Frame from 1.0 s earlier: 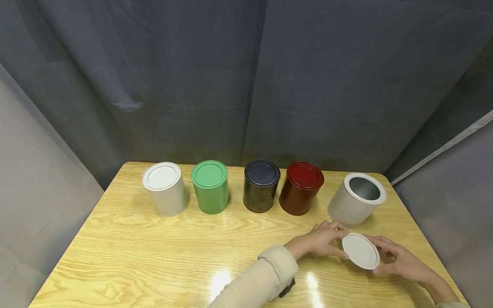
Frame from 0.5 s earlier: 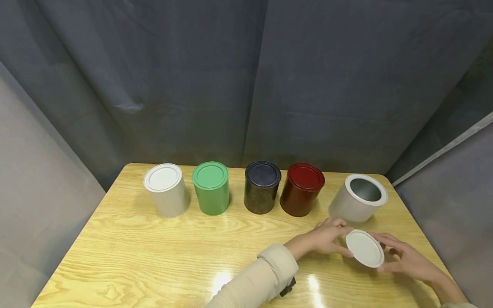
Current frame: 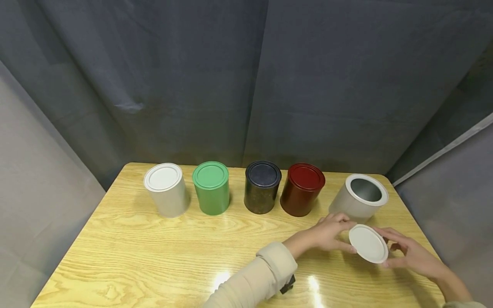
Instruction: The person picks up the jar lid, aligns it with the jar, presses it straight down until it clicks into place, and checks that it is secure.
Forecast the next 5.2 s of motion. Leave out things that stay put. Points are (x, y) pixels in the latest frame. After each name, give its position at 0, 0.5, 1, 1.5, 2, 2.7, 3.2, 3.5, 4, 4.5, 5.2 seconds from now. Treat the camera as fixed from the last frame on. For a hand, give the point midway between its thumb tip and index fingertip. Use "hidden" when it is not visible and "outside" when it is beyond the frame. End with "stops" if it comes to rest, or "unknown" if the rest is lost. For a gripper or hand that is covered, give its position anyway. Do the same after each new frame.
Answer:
round white jar lid: (368, 244) (371, 238) (372, 231) (374, 222) (380, 207) (375, 192) (371, 187) (370, 187) (368, 187) stops
left hand: (361, 236) (364, 230) (364, 223) (366, 214) (368, 202) (365, 188) (362, 184) stops
right hand: (379, 241) (382, 236) (384, 230) (387, 222) (392, 208) (386, 193) (382, 187) stops

